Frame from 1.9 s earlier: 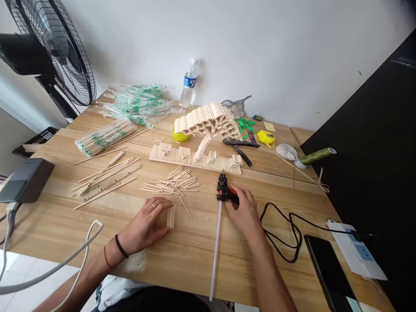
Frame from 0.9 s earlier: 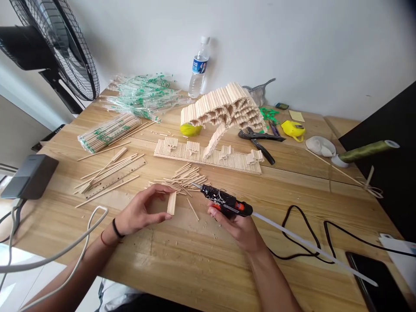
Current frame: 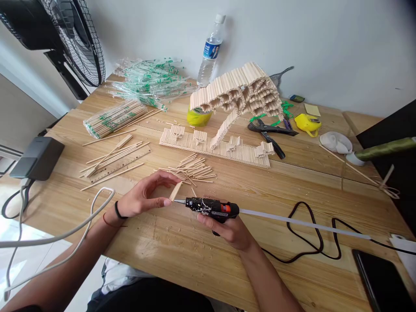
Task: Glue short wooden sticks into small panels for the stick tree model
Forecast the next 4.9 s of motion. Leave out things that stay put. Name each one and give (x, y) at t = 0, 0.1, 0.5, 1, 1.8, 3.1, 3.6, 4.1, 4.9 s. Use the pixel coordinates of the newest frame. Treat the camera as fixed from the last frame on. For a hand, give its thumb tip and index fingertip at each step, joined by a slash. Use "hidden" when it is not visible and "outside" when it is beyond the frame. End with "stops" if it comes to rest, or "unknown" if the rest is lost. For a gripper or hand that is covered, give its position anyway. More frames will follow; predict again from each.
black hot glue gun: (212, 208) (211, 208) (212, 209) (212, 209) (213, 206) (213, 200) stops
right hand: (197, 215)/(195, 218) (196, 215)/(192, 214) (196, 215)/(196, 218) (196, 216)/(194, 218) (196, 212)/(198, 217) (198, 205)/(195, 206) (199, 200)/(206, 213) stops

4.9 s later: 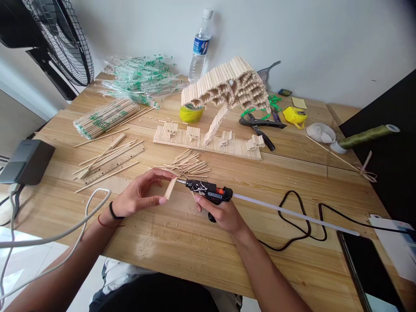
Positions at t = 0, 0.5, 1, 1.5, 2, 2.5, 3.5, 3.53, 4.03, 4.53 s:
black hot glue gun: (209, 191) (209, 193) (208, 199) (248, 175) (237, 174) stops
small panel of glued wooden sticks: (170, 188) (171, 188) (170, 189) (169, 190) (164, 195) (156, 204) (160, 204) stops
short wooden stick: (188, 188) (188, 188) (188, 188) (188, 188) (184, 190) (168, 203) (161, 205) stops
left hand: (166, 200)/(174, 178) (167, 200)/(174, 177) (167, 200)/(174, 178) (168, 201)/(172, 180) (166, 205)/(168, 184) (158, 211)/(160, 195) (159, 212)/(165, 194) (159, 212)/(166, 194) (160, 211)/(165, 194) (161, 211)/(168, 189)
right hand: (195, 195)/(202, 208) (195, 198)/(201, 208) (194, 207)/(195, 213) (235, 178)/(243, 176) (192, 192)/(190, 192) (177, 194)/(171, 188) (169, 213)/(162, 186) (169, 213)/(162, 186) (169, 213)/(162, 184) (168, 211)/(163, 177)

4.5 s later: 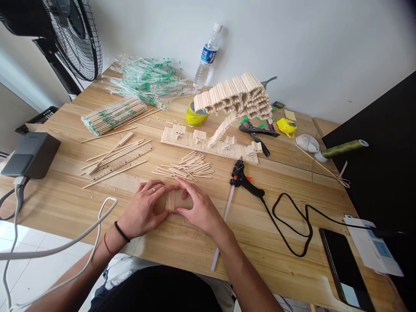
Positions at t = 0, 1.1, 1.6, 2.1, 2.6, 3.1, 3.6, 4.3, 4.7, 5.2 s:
black hot glue gun: (239, 175) (239, 175) (239, 175) (239, 175) (239, 175) (239, 175) (241, 174) (217, 171) (207, 185) (208, 192)
small panel of glued wooden sticks: (170, 200) (168, 200) (168, 200) (168, 200) (168, 200) (168, 200) (169, 203) (164, 168) (169, 173) (170, 173)
left hand: (169, 208)/(177, 187) outside/(254, 300) outside/(265, 311) outside (158, 206)/(166, 186) (165, 212)/(175, 187) (165, 210)/(176, 194) (161, 177)/(165, 155) (167, 187)/(172, 160) (167, 189)/(173, 161)
right hand: (175, 209)/(172, 176) outside outside outside (264, 199)/(247, 210) (260, 196)/(256, 198) (245, 184)/(242, 174) (208, 173)/(206, 182) (194, 187)/(194, 193) (191, 195)/(198, 202)

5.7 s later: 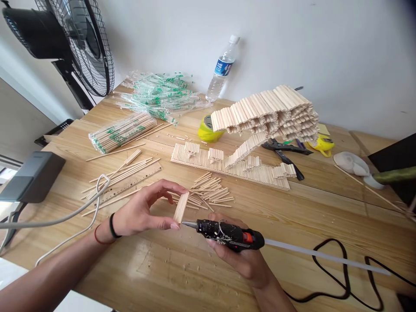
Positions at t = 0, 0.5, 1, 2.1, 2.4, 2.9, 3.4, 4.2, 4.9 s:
black hot glue gun: (229, 235) (229, 235) (229, 231) (230, 225) (230, 224) (232, 222) (232, 219) (257, 199) (244, 200)
small panel of glued wooden sticks: (181, 209) (180, 210) (180, 210) (181, 212) (181, 213) (181, 214) (182, 215) (177, 208) (168, 193)
left hand: (179, 230)/(186, 193) (179, 230)/(186, 193) (179, 231)/(187, 194) (177, 232)/(188, 195) (177, 233)/(188, 197) (178, 235)/(189, 199) (178, 235)/(189, 200) (166, 229)/(181, 192) (169, 205)/(170, 182)
right hand: (207, 241)/(211, 239) (207, 240)/(211, 238) (207, 235)/(208, 238) (209, 226)/(215, 236) (210, 225)/(215, 234) (211, 222)/(218, 236) (213, 220)/(220, 233) (244, 204)/(252, 202) (194, 211)/(188, 213)

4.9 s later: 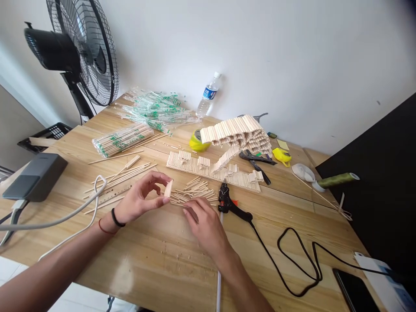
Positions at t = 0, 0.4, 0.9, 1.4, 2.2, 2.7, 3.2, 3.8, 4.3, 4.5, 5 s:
small panel of glued wooden sticks: (168, 190) (172, 195) (174, 196) (173, 189) (179, 206) (182, 210) (183, 213) stops
short wooden stick: (181, 205) (181, 215) (178, 220) (184, 220) (192, 209) (189, 212) (188, 214) (189, 216) (188, 214) (188, 214) (186, 216)
left hand: (170, 199)/(170, 181) (173, 208)/(174, 185) (173, 208)/(177, 184) (172, 201)/(175, 181) (178, 218)/(186, 195) (181, 223)/(189, 198) (183, 229)/(193, 204) (183, 232)/(195, 206) (182, 230)/(193, 204) stops
right hand: (188, 208)/(182, 210) (192, 215)/(185, 212) (187, 228)/(176, 218) (189, 236)/(179, 210) (188, 225)/(189, 194) (183, 232)/(194, 190) (181, 236)/(191, 196) (182, 236)/(190, 202) (184, 235)/(189, 201) (184, 232)/(189, 200) (182, 230)/(188, 202)

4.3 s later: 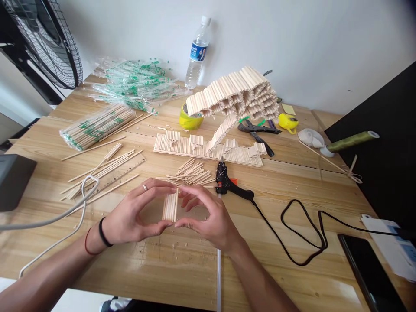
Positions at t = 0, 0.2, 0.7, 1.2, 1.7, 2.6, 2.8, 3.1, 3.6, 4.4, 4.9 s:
left hand: (172, 223)/(180, 194) (171, 223)/(180, 194) (172, 221)/(180, 195) (170, 221)/(180, 198) (170, 218)/(181, 198) (169, 221)/(179, 194) (169, 219)/(181, 194) (170, 218)/(182, 194) (169, 217)/(178, 193) (161, 220)/(183, 197) (161, 221)/(185, 196)
right hand: (172, 230)/(176, 190) (172, 227)/(176, 190) (171, 224)/(175, 191) (176, 223)/(174, 201) (176, 219)/(175, 203) (178, 219)/(174, 197) (177, 218)/(173, 199) (176, 217)/(172, 199) (176, 217)/(173, 202) (178, 216)/(177, 207) (178, 216)/(179, 209)

